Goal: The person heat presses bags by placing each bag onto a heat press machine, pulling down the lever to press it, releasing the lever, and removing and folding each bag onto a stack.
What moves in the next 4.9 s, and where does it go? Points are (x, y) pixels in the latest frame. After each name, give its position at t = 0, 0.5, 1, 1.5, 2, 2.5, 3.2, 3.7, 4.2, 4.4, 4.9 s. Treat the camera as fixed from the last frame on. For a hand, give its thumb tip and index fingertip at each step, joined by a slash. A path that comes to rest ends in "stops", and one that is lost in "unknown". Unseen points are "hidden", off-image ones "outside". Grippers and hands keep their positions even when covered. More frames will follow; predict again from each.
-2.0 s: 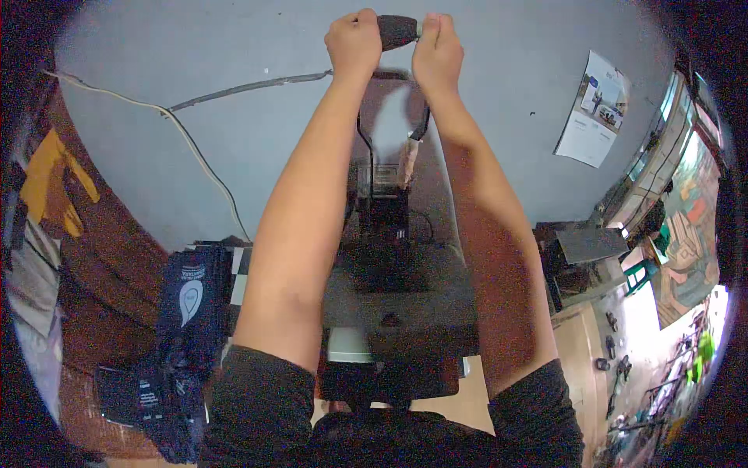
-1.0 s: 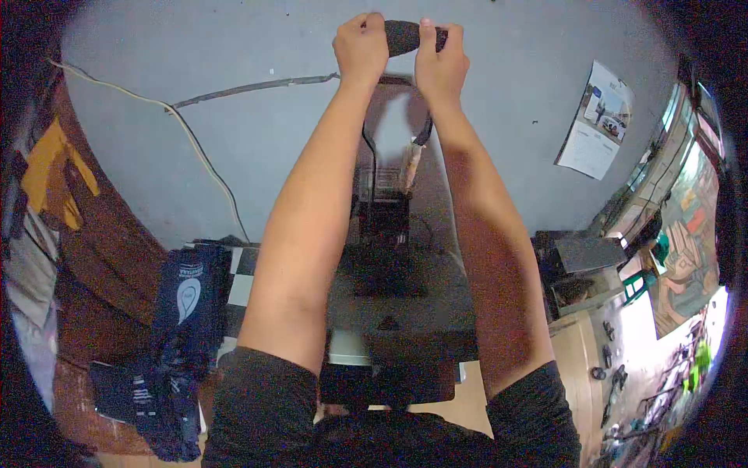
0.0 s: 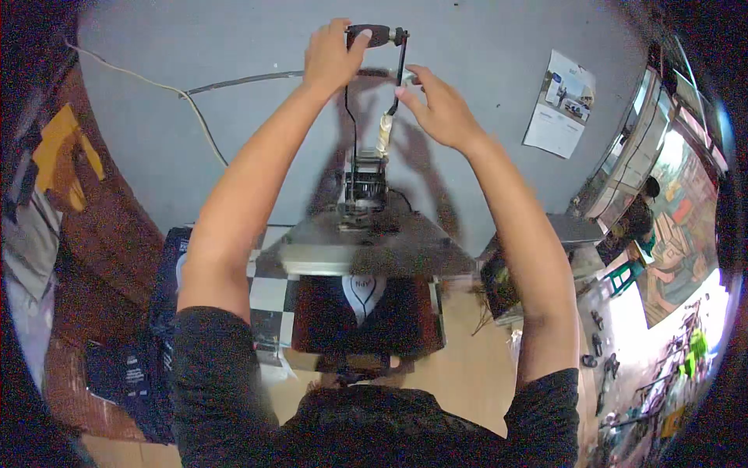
heat press top plate with lever: (365, 220) (364, 244) stops
navy tote bag with white logo: (363, 310) (363, 310) (363, 310) (363, 310) (363, 310) (369, 305) (365, 309) (364, 316) (366, 319) (364, 324) (365, 338)
left hand: (369, 31)/(349, 26) (468, 222)/(457, 204) (349, 399)/(344, 393) (318, 386)/(311, 389) (370, 350)/(362, 348) (368, 355)/(367, 340) (361, 359)/(359, 358) (366, 376)/(363, 374) (326, 369)/(323, 370) (317, 373)/(312, 367) (322, 384)/(319, 374)
right hand: (402, 90)/(415, 66) (392, 345)/(464, 169) (336, 455)/(331, 378) unknown

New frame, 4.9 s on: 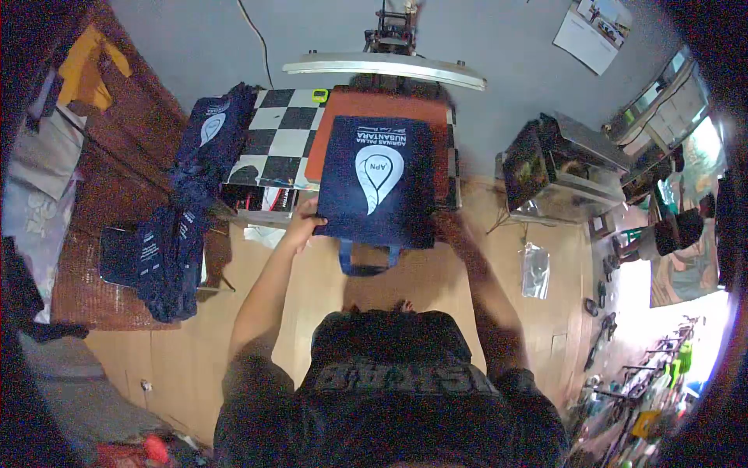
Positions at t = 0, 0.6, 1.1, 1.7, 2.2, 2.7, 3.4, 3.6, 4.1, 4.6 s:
navy tote bag with white logo: (378, 179) (379, 185) (376, 194) (377, 205) (377, 215) (376, 215) (372, 205) (370, 202) (346, 216) (278, 265)
left hand: (327, 219)/(326, 209) (330, 206)/(331, 202) (329, 201)/(330, 199) (331, 198)/(327, 199) (335, 194)/(334, 192) (337, 192)/(336, 188) (329, 187)/(328, 184) (324, 183)/(321, 179) (292, 200)/(290, 197) (221, 275)/(223, 271)
right hand: (439, 220)/(436, 217) (433, 209)/(435, 205) (430, 213)/(429, 209) (426, 204)/(428, 204) (425, 205)/(426, 205) (421, 195)/(422, 199) (420, 191)/(419, 192) (415, 190)/(412, 187) (381, 182)/(376, 181) (298, 227)/(299, 224)

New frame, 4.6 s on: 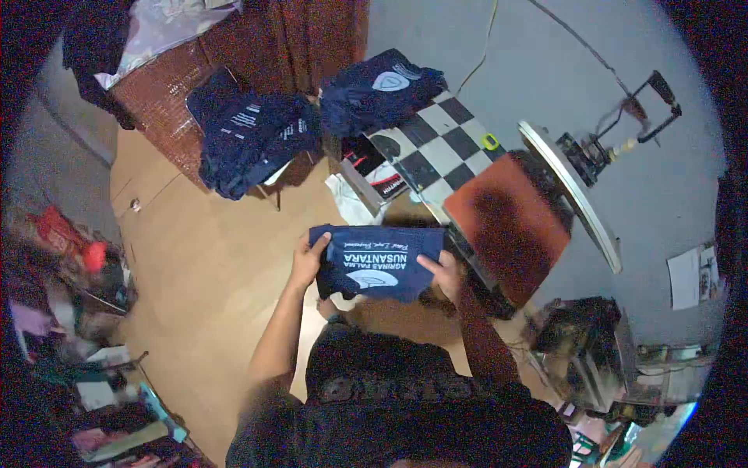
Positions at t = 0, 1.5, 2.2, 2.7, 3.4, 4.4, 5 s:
navy tote bag with white logo: (376, 266) (371, 74) (379, 36) (377, 74) (387, 88) (384, 80) (385, 78)
left hand: (329, 235)/(331, 232) (336, 64)/(335, 55) (352, 10)/(361, 10) (349, 62)/(356, 49) (348, 87)/(352, 80) (348, 80)/(350, 74) (354, 79)/(354, 66)
right hand: (425, 256)/(424, 251) (422, 76)/(424, 80) (413, 48)/(421, 48) (391, 107)/(403, 108) (400, 119)/(403, 118) (392, 105)/(400, 95) (387, 102)/(401, 91)

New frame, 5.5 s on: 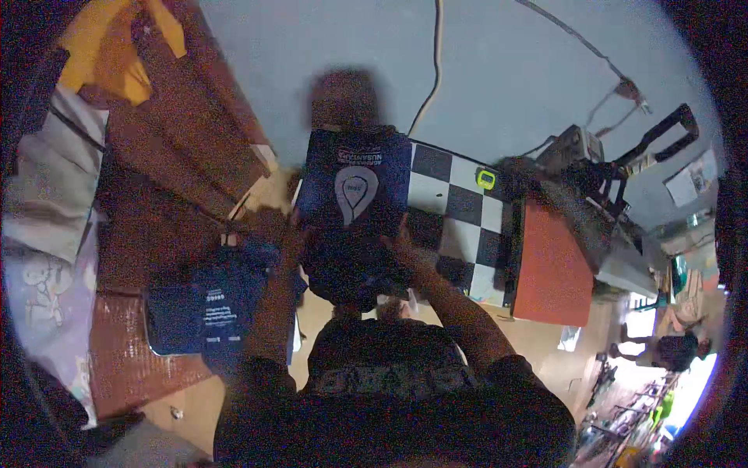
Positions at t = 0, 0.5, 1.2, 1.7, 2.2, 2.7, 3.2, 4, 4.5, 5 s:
navy tote bag with white logo: (234, 307) (234, 307) (234, 307) (235, 318) (223, 323) (216, 323) (218, 330) (274, 292) (265, 288) (247, 310)
left hand: (311, 225)/(297, 207) (306, 230)/(293, 214) (249, 328)/(248, 328) (251, 346)/(251, 346) (220, 345)/(219, 345) (206, 348)/(205, 347) (216, 342)/(215, 349) (248, 282)/(237, 274) (234, 305)/(227, 297) (209, 344)/(208, 346)
right hand: (382, 237)/(406, 212) (382, 240)/(395, 217) (270, 245)/(266, 234) (229, 364)/(225, 362) (242, 339)/(241, 339) (218, 347)/(219, 342) (214, 332)/(221, 332) (312, 321)/(291, 311) (357, 310)/(337, 300) outside

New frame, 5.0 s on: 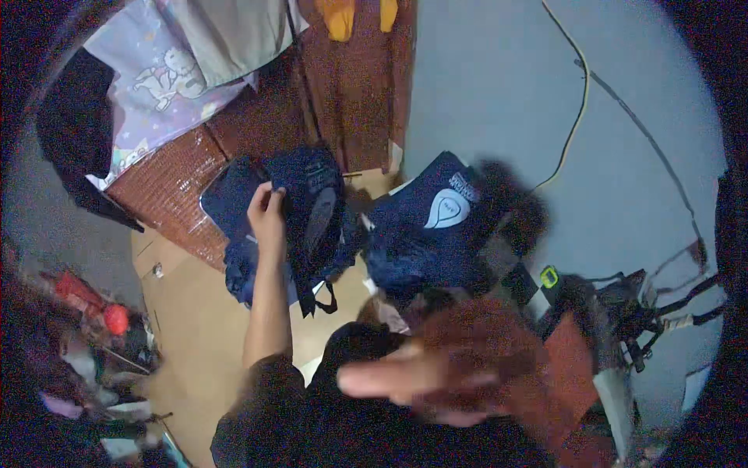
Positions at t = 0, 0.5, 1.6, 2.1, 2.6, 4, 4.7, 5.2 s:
navy tote bag with white logo: (311, 216) (279, 233) outside outside outside (542, 439) (535, 429) (531, 440)
left hand: (281, 188)/(278, 188) (258, 210)/(255, 204) outside/(506, 457) outside (514, 426)/(522, 424) (533, 399)/(544, 386) (492, 426)/(494, 413) (486, 423)/(495, 412)
right hand: (404, 416)/(340, 360) (233, 343)/(208, 315) outside/(449, 454) outside outside (559, 458)/(561, 447) (513, 464)/(526, 463) outside

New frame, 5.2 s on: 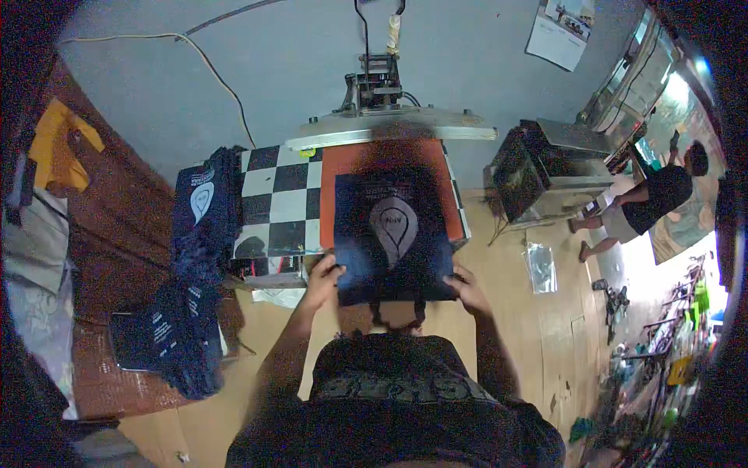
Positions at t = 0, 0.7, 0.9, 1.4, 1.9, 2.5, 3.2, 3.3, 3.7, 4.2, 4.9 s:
navy tote bag with white logo: (393, 234) (394, 210) (393, 202) (391, 202) (392, 197) (391, 191) stops
left hand: (342, 269)/(339, 255) (341, 236)/(332, 223) (337, 226)/(331, 217) (343, 260)/(339, 259) (339, 238)/(336, 235) (342, 236)/(336, 231) (338, 235)/(336, 234) (339, 236)/(337, 234) (339, 236)/(336, 235) (347, 234)/(344, 227) (347, 247)/(348, 239)
right hand: (446, 281)/(444, 268) (447, 245)/(452, 227) (446, 232)/(452, 214) (449, 251)/(451, 251) (455, 234)/(454, 234) (454, 231)/(454, 227) (452, 230)/(451, 225) (452, 230)/(451, 224) (452, 230)/(453, 224) (447, 233)/(449, 226) (447, 236)/(445, 231)

